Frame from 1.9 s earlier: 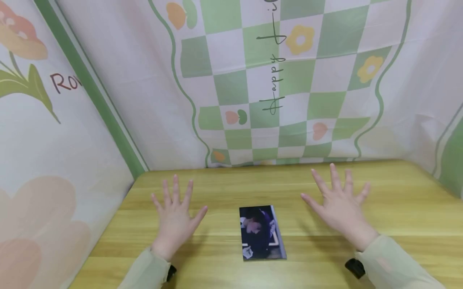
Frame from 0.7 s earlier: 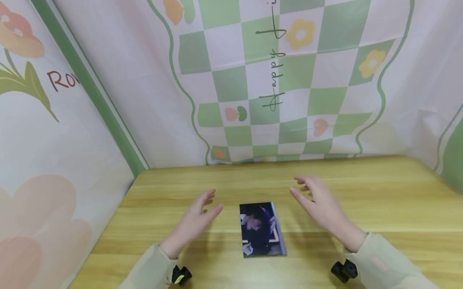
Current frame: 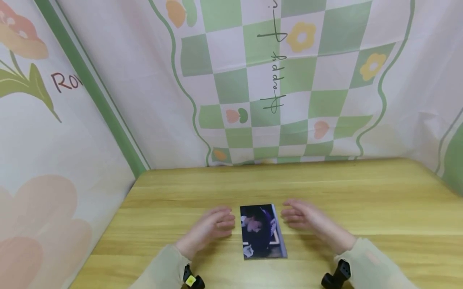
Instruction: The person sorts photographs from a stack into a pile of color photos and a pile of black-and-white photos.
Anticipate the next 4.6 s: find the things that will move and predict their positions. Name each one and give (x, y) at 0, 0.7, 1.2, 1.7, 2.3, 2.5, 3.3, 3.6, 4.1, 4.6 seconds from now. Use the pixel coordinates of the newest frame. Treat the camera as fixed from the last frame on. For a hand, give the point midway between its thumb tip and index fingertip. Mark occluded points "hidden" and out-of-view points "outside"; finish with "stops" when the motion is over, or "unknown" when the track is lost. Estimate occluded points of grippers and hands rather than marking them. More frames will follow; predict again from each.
purple color portrait photo: (263, 231) (263, 231) (262, 231) (263, 229) (263, 224) (263, 226) (298, 218) (313, 219) (322, 218) (321, 218)
left hand: (239, 210) (244, 215) (245, 215) (246, 214) (251, 217) (251, 217) (286, 210) (301, 209) (310, 209) (309, 210)
right hand: (296, 204) (293, 207) (293, 207) (292, 206) (289, 209) (288, 210) (323, 203) (337, 204) (344, 204) (343, 204)

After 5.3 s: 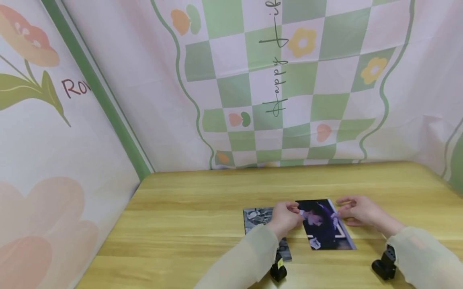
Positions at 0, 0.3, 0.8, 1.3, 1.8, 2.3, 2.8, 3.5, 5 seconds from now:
black-and-white group photo: (259, 220) (259, 220) (259, 220) (259, 220) (259, 220) (259, 220) (259, 220) (266, 233) (266, 226)
left hand: (311, 214) (311, 210) (302, 211) (283, 210) (265, 217) (256, 223) (255, 225) (254, 226) (254, 221)
right hand: (348, 208) (346, 203) (327, 202) (301, 204) (293, 213) (290, 220) (292, 223) (290, 226) (292, 218)

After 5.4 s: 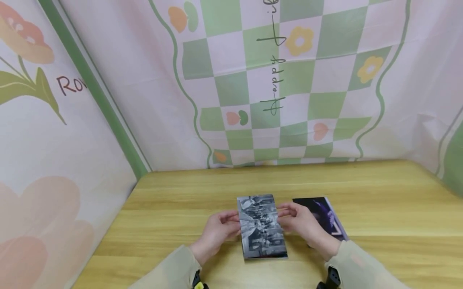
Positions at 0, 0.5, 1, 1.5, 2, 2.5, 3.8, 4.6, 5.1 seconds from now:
black-and-white group photo: (260, 226) (247, 225) (224, 220) (214, 220) (207, 221) stops
left hand: (250, 220) (238, 221) (216, 214) (206, 215) (201, 216) (198, 216) (200, 210) (222, 204) (239, 207)
right hand: (286, 214) (273, 214) (252, 209) (239, 210) (233, 211) (232, 211) (234, 207) (253, 194) (268, 194)

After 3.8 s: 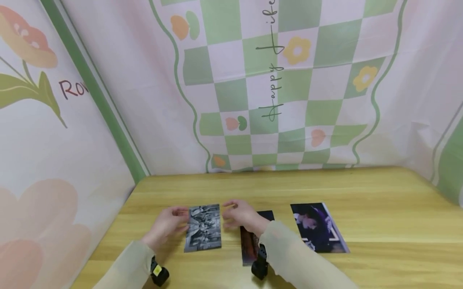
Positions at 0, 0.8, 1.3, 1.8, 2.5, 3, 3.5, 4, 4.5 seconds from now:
red and blue night scene photo: (253, 241) (253, 241) (253, 241) (253, 241) (253, 241) (263, 238) (263, 237) (263, 235) (264, 231)
left hand: (198, 214) (220, 209) (238, 211) (247, 216) (249, 227) (248, 229) (249, 230) (249, 229) (251, 226)
right hand: (232, 211) (251, 199) (267, 199) (278, 205) (288, 217) (287, 224) (288, 225) (287, 222) (289, 220)

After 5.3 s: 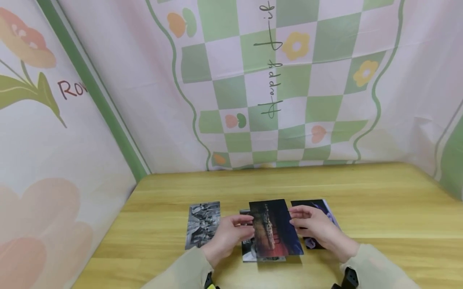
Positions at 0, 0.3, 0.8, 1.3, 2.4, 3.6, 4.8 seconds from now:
red and blue night scene photo: (275, 227) (286, 225) (304, 221) (318, 221) stops
left hand: (264, 224) (275, 221) (293, 218) (308, 219) (307, 219) (282, 206) (250, 220)
right hand: (299, 216) (309, 215) (328, 212) (343, 212) (343, 212) (314, 206) (290, 222)

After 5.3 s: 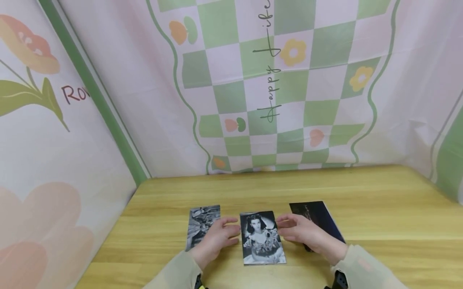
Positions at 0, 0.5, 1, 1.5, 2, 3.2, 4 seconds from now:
black-and-white woman portrait photo: (262, 237) (262, 237) (262, 235) (263, 230) (253, 231) (216, 227) (206, 228)
left hand: (248, 225) (249, 224) (249, 223) (251, 224) (242, 224) (207, 224) (199, 226)
right hand: (286, 227) (285, 228) (288, 226) (289, 223) (281, 221) (241, 213) (232, 216)

